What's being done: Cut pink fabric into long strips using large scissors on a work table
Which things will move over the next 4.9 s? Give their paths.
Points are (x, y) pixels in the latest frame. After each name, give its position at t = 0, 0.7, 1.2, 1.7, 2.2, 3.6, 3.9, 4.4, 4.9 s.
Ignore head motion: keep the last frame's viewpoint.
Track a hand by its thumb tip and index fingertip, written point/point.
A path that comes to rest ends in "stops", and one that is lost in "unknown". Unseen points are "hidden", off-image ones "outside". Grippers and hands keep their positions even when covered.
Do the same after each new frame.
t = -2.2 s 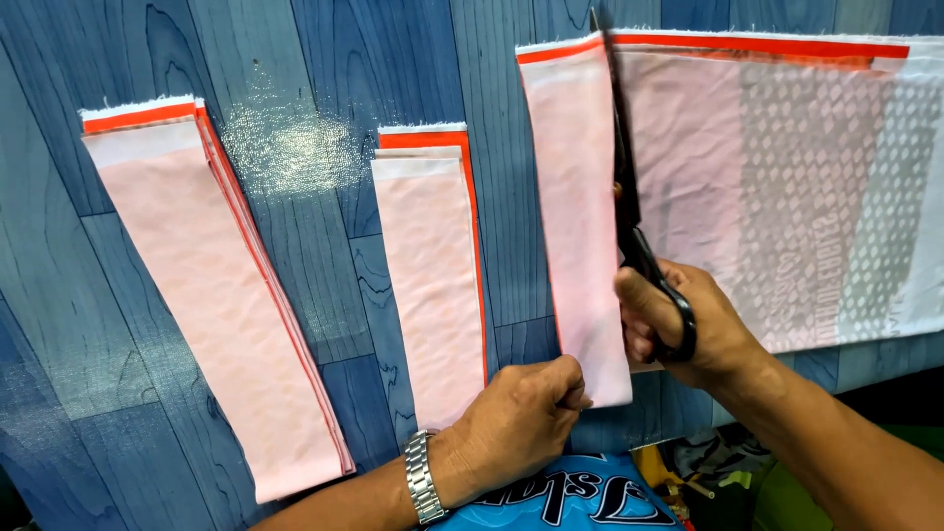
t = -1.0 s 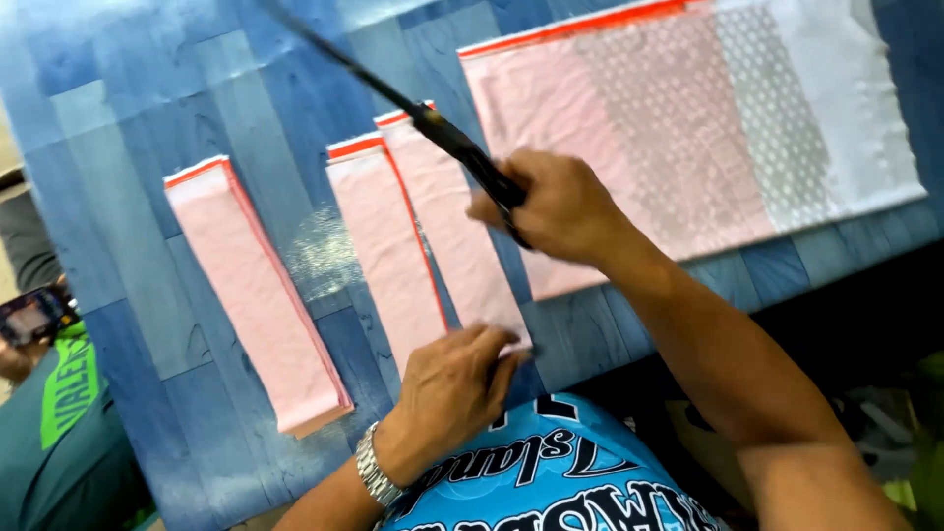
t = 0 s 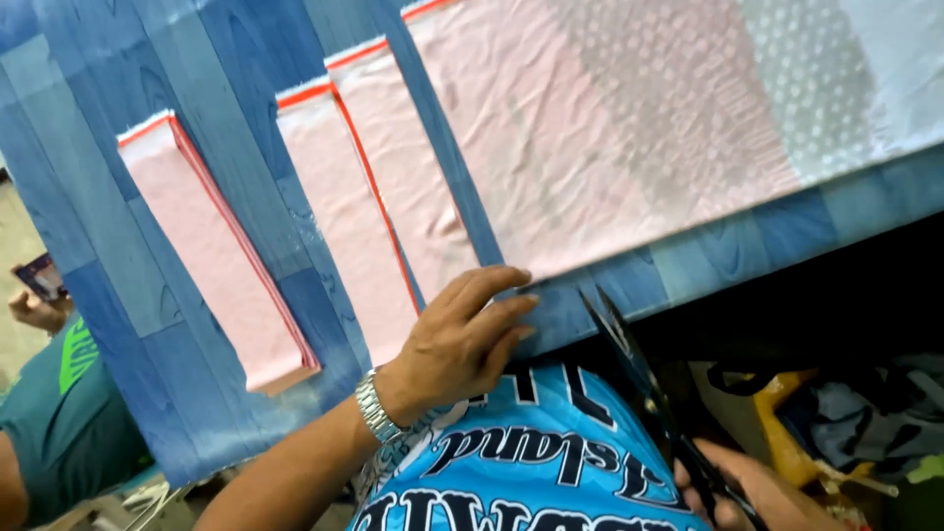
large black scissors: (653, 406) (641, 414) (612, 349) (604, 329) (605, 330) (590, 297) (581, 274) (584, 265) (561, 219)
pink and white patterned fabric sheet: (679, 96) (645, 154) (634, 165) (635, 165) (631, 161) (635, 143) (643, 132) (646, 108) (651, 83)
left hand: (523, 324)/(532, 302) (531, 261)/(501, 269) (529, 270)/(498, 276) (528, 273)/(494, 278) (526, 273)/(494, 279) (505, 281)/(519, 280) stops
right hand: (709, 490)/(678, 488) (716, 498)/(652, 478) (643, 441)/(624, 433) (630, 420)/(611, 410) (620, 411)/(624, 419) (583, 367)/(608, 387) (584, 340)/(588, 361) (566, 328)/(594, 349) (557, 275)/(567, 301)

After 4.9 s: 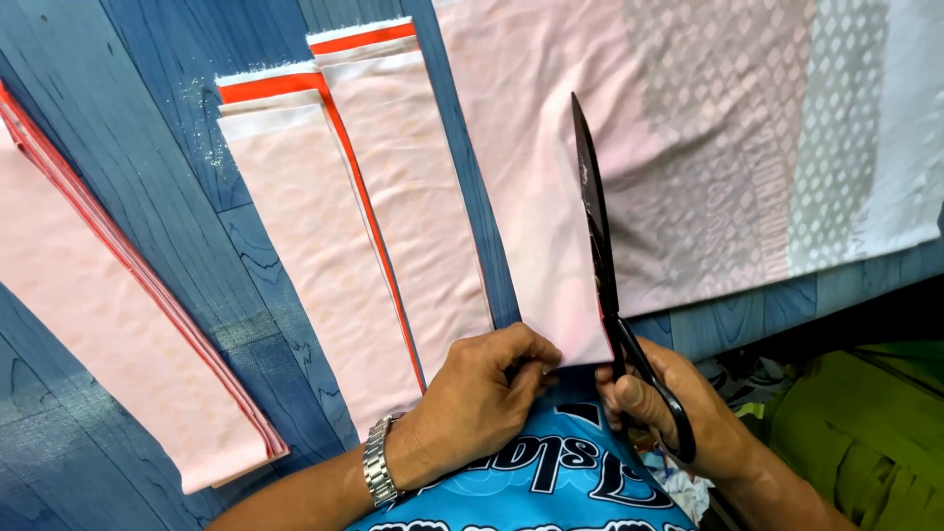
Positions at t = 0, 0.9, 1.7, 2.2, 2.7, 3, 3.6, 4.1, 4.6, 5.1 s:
large black scissors: (608, 299) (595, 250) (584, 212) (568, 118) (555, 116) outside outside outside stops
pink fabric strip: (415, 199) (415, 199) (415, 199) (415, 199) (415, 199) (415, 199) (415, 199) (415, 199) (415, 199) (428, 221)
pink fabric strip: hidden (522, 171) (515, 170) (520, 164) (508, 181) (509, 212) (532, 235) (525, 195) (519, 248) (435, 264)
pink and white patterned fabric sheet: (715, 148) (730, 112) (749, 104) (752, 126) stops
left hand: (536, 362)/(556, 361) (534, 368)/(556, 366) (533, 371)/(558, 367) (535, 370)/(561, 367) (533, 375)/(556, 375) (530, 383)/(555, 379) (548, 386)/(568, 364) (554, 386)/(569, 362) (537, 444)/(553, 421) (496, 425)/(468, 417)
right hand: (615, 381)/(603, 387) (586, 335)/(611, 349) (579, 292)/(611, 313) (620, 208)/(579, 253) (575, 221)/(607, 252) (698, 132)/(705, 125) outside (529, 46)/outside (506, 87)/(493, 69) (396, 113)/(354, 39)

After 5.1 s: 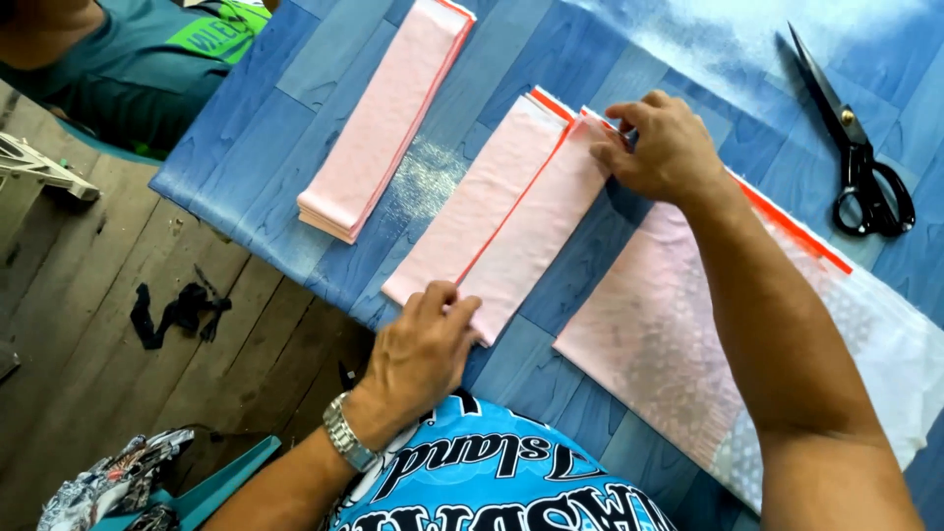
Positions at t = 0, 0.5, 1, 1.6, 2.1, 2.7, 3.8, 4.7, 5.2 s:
large black scissors: (848, 124) (848, 124) (848, 124) (848, 124) (848, 124) (848, 124) (856, 161) hidden hidden
pink fabric strip: (537, 229) (538, 228) (481, 209) (442, 175) (367, 98) (379, 103) stops
small stack of pink fabric strips: (479, 196) (479, 196) (479, 214) (449, 186) hidden hidden hidden hidden hidden
left hand: (478, 336)/(475, 307) (462, 311)/(476, 306) (420, 280)/(407, 262) (377, 259)/(364, 216) (311, 183)/(304, 156) (467, 279)/(484, 259) (602, 331)/(624, 289) (568, 337)/(600, 320) (565, 372)/(589, 343)
right hand: (598, 146)/(608, 115) (586, 162)/(600, 151) (525, 125)/(555, 89) (503, 93)/(518, 72) (434, 12)/outside (860, 244)/(883, 237) (826, 232)/(821, 247) unknown

